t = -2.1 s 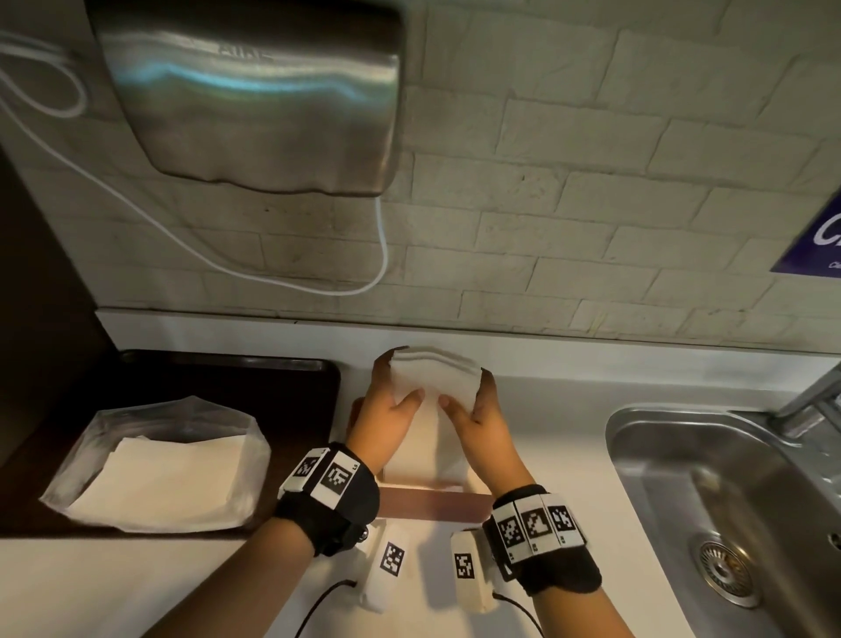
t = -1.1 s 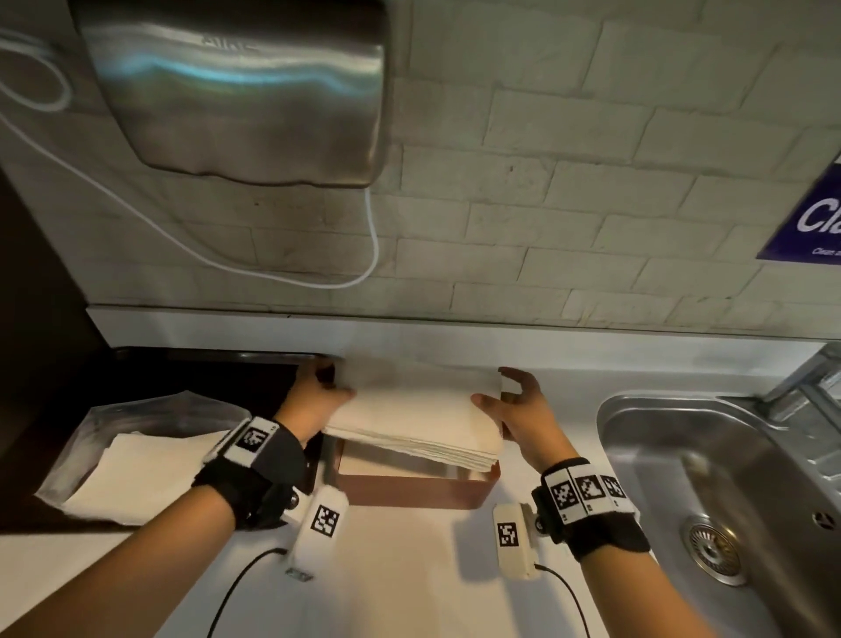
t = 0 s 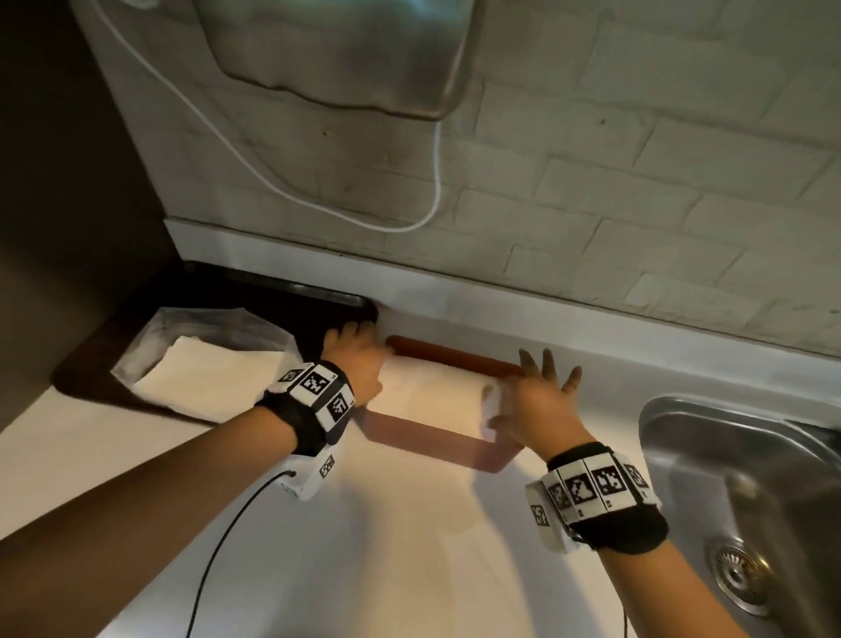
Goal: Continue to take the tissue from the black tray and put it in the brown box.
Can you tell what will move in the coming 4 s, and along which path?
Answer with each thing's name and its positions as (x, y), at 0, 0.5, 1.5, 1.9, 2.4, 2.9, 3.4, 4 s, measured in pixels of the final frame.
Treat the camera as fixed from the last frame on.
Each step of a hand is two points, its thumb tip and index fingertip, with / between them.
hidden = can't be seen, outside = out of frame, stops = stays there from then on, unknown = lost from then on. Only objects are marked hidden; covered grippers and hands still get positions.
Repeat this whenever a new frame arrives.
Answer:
stack of white tissues: (210, 378) (210, 378) hidden hidden hidden hidden (460, 357) (460, 350)

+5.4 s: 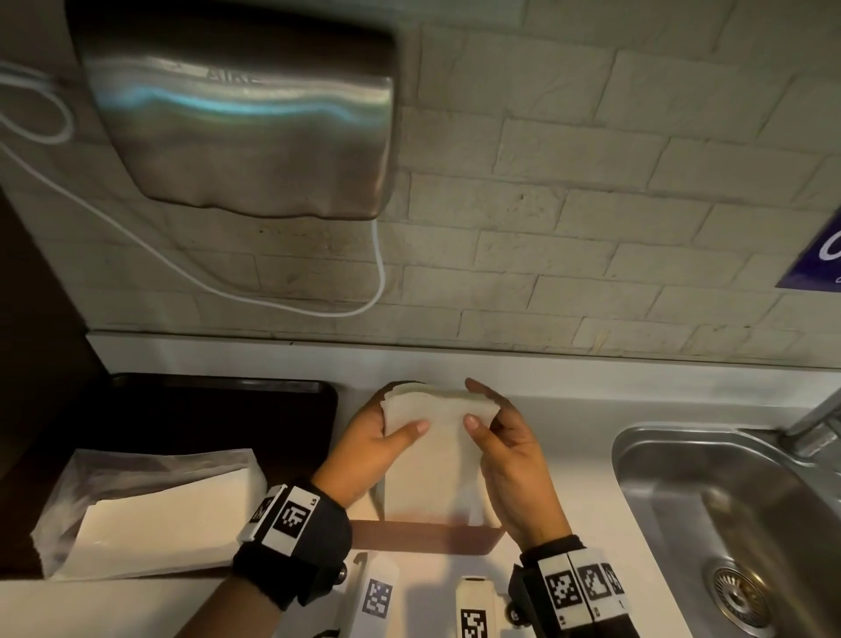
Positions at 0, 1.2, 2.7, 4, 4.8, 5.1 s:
stack of white tissues: (435, 454) (413, 396) (431, 440) (421, 462) (425, 457) (435, 435)
left hand: (427, 420)/(427, 390) (390, 395)/(378, 364) (420, 435)/(414, 384) (434, 440)/(460, 398) (434, 421)/(461, 371) (415, 432)/(394, 351)
right hand: (462, 418)/(463, 384) (472, 443)/(477, 422) (433, 451)/(465, 393) (458, 441)/(458, 425) (455, 426)/(457, 409) (474, 406)/(475, 392)

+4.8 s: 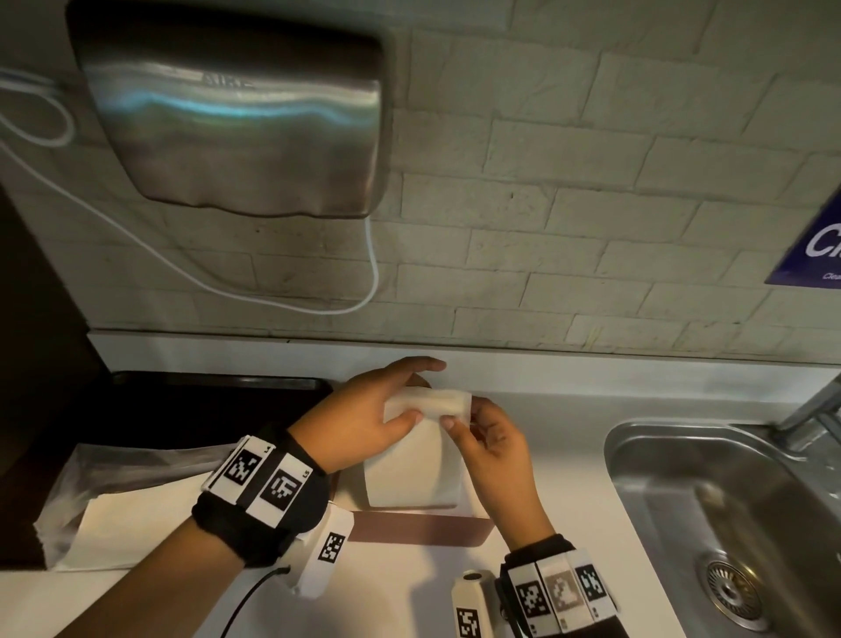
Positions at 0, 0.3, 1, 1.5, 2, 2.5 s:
stack of white tissues: (415, 447) (425, 426) (428, 426) (403, 400) (414, 444) (412, 470)
left hand: (424, 413)/(449, 363) (406, 424)/(385, 345) (419, 416)/(407, 375) (373, 389)/(374, 365) (354, 425)/(340, 399) (364, 457)/(367, 415)
right hand: (445, 418)/(446, 401) (464, 399)/(464, 385) (439, 413)/(444, 384) (439, 443)/(452, 425) (471, 434)/(493, 399) (463, 455)/(478, 408)

